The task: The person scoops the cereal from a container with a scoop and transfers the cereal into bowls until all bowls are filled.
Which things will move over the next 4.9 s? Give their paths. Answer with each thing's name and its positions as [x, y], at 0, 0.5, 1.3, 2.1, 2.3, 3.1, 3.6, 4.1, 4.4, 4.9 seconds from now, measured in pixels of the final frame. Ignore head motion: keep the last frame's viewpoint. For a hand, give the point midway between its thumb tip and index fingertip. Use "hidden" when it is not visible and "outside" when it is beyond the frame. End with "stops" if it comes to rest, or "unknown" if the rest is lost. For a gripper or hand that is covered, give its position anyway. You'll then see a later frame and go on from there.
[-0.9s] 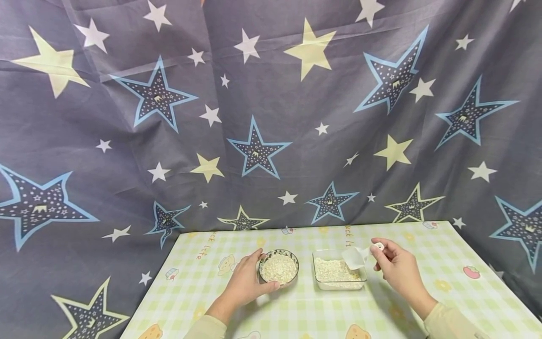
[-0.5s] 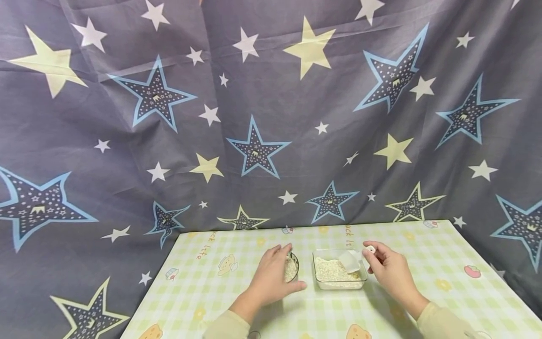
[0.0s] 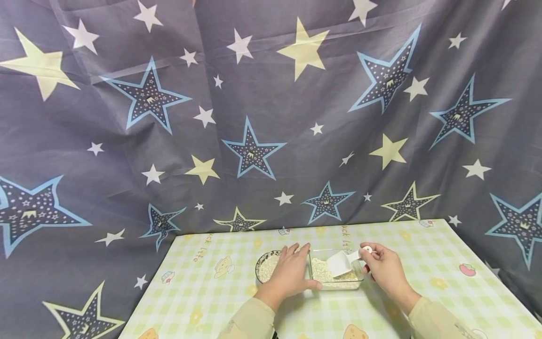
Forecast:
white plastic scoop: [343, 262] [335, 266] [342, 259] [335, 242] [326, 241] [288, 257] [289, 257] [283, 258] [278, 256] [277, 258]
left hand: [307, 262] [308, 262] [300, 257] [261, 265] [262, 264] unknown
right hand: [352, 246] [343, 254] [358, 255] [352, 241] [342, 236] [304, 246] [303, 243] [287, 244] [278, 255] [276, 260]

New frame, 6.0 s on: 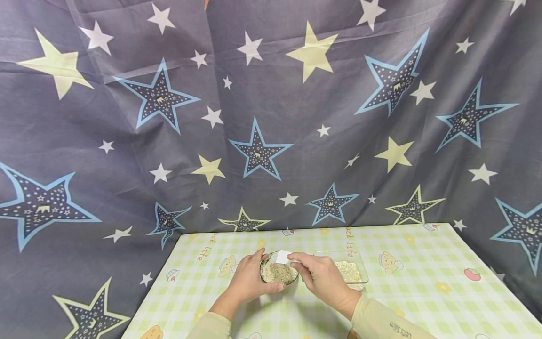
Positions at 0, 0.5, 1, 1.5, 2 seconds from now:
white plastic scoop: [283, 257] [290, 252] [334, 248] [351, 263] hidden
right hand: [283, 259] [293, 250] [344, 235] [363, 249] unknown

